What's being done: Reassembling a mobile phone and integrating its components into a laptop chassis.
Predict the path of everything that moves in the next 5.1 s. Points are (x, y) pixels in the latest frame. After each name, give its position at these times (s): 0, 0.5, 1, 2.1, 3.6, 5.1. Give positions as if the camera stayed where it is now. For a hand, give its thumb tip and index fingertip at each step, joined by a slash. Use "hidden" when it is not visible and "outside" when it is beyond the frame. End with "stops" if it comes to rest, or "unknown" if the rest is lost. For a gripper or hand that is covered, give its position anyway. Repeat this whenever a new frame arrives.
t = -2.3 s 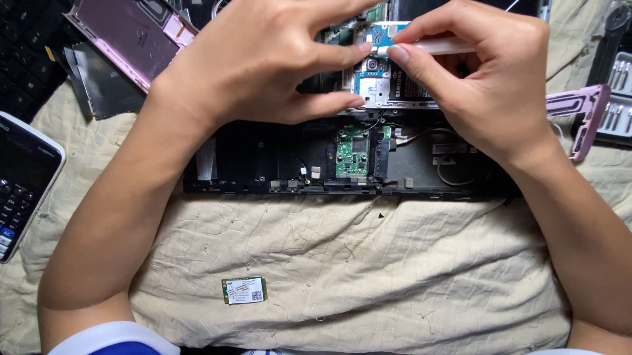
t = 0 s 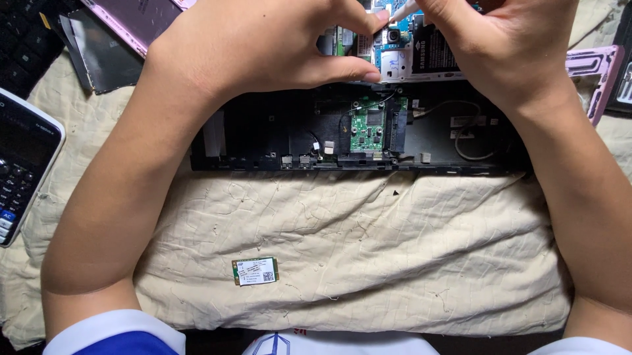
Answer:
opened Samsung phone with blue board and battery: (439, 44) (447, 41) (467, 39) stops
left hand: (372, 72)/(364, 35) (372, 38)/(343, 3) (394, 17)/(391, 5) outside outside unknown

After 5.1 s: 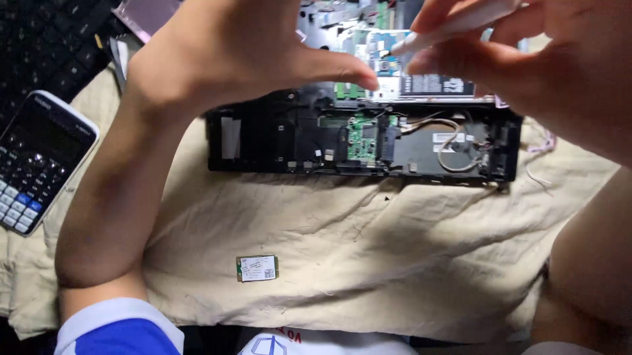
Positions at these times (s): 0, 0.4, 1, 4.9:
white precision screwdriver: (452, 25) (414, 17) (409, 24) (363, 14)
opened Samsung phone with blue board and battery: (434, 77) (411, 76) (412, 78) (375, 67)
right hand: (421, 65)/(421, 30) (393, 28)/(405, 24) (386, 36)/(402, 29) unknown

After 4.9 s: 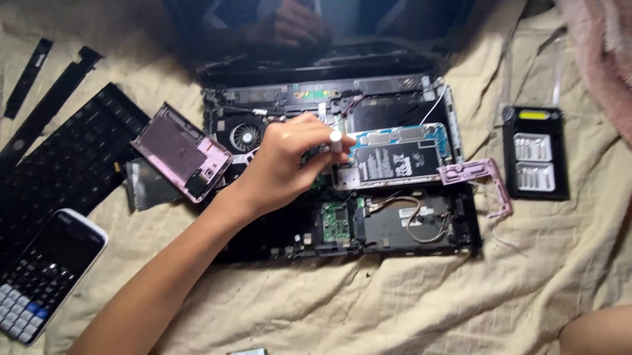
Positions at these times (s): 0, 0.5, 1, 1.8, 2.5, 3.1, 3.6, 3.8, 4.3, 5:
white precision screwdriver: (336, 141) (335, 141) (340, 144) (340, 151) (343, 150) (336, 157) hidden hidden hidden (347, 137)
left hand: (335, 160)/(352, 146) (337, 159)/(353, 145) (339, 163)/(352, 151) (335, 167)/(333, 155) (333, 168)/(337, 156) (336, 169)/(336, 153) (336, 172)/(338, 153) (334, 168)/(334, 146) (329, 161)/(340, 144) (339, 162)/(339, 155)

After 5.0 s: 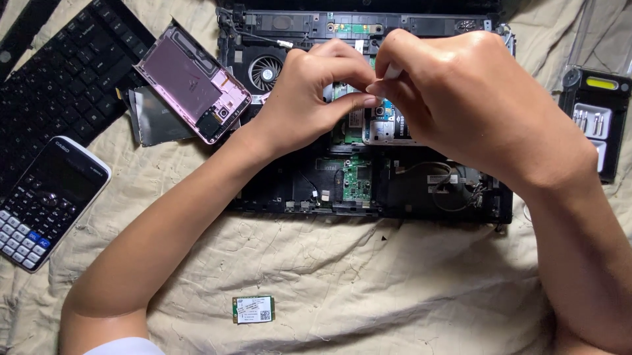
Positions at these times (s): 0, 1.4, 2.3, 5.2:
white precision screwdriver: (391, 72) (385, 89) (389, 90) hidden
opened Samsung phone with blue board and battery: (397, 123) (397, 123) (397, 123) (383, 122)
left hand: (374, 104)/(376, 95) (376, 105)/(390, 90) (389, 103)/(389, 90) (387, 98)/(392, 78)
right hand: (397, 88)/(401, 72) (408, 80)/(411, 82) (415, 79)/(409, 78) (386, 56)/(386, 49)

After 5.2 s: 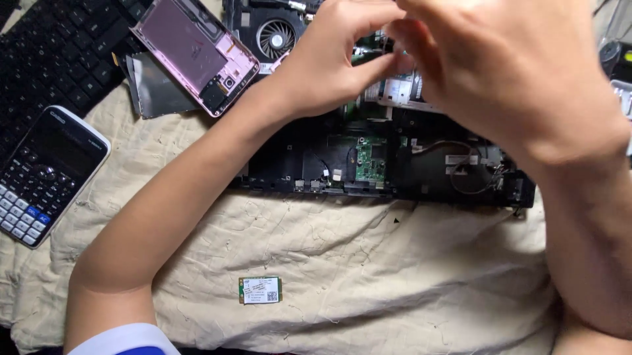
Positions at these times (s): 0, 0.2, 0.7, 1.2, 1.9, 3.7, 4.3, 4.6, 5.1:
white precision screwdriver: hidden hidden (414, 28) (423, 23) hidden hidden outside (537, 12) (532, 20)
opened Samsung phone with blue board and battery: (410, 87) (418, 88) (441, 78) (439, 80) (417, 75) (463, 68) (469, 64) (476, 64) (470, 63)
left hand: (409, 60)/(418, 36) (401, 54)/(411, 36) (418, 58)/(414, 43) (400, 50)/(412, 40) (404, 91)/(409, 37) (406, 106)/(424, 19) (413, 107)/(419, 26) (413, 105)/(418, 30) (411, 106)/(418, 38)
right hand: (410, 9)/outside outside/(442, 37) (439, 2)/(447, 2) (441, 27)/(432, 22) (398, 4)/outside outside/(563, 8) outside (522, 18)/outside (517, 20)/outside

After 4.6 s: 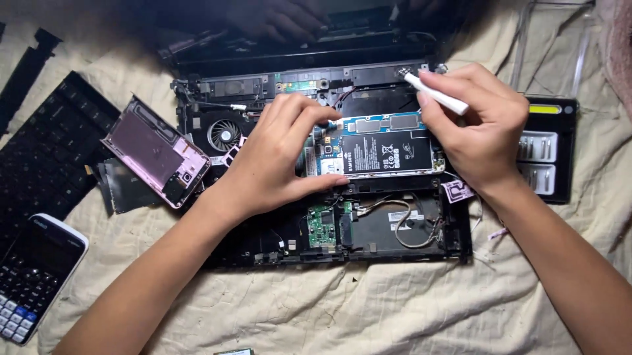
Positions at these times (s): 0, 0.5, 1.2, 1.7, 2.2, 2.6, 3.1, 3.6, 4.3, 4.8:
white precision screwdriver: (433, 93) (433, 97) (433, 96) (430, 103) (438, 112) (392, 146) (390, 134) (370, 138) stops
pink L-shaped phone frame piece: (460, 190) (460, 190) (460, 190) (460, 190) (443, 210) (484, 196) stops
left hand: (348, 176)/(337, 119) (347, 176)/(339, 124) (348, 177)/(340, 126) (347, 177)/(339, 125) (345, 163)/(332, 138) (345, 164)/(334, 157) (331, 146)/(327, 142) (326, 144)/(325, 135) (328, 147)/(323, 137) (334, 151)/(325, 145)
right hand: (425, 97)/(422, 74) (423, 98)/(420, 76) (421, 98)/(418, 79) (420, 103)/(417, 88) (441, 97)/(429, 112) (394, 139)/(381, 145) (388, 140)/(377, 127) (367, 152)/(360, 128) (367, 155)/(361, 133) (367, 156)/(364, 135)

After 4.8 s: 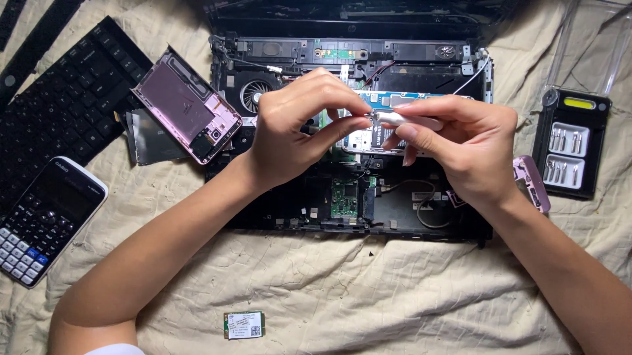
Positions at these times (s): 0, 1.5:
white precision screwdriver: (406, 120) (421, 116)
right hand: (401, 135)/(401, 113) (413, 124)/(407, 106)

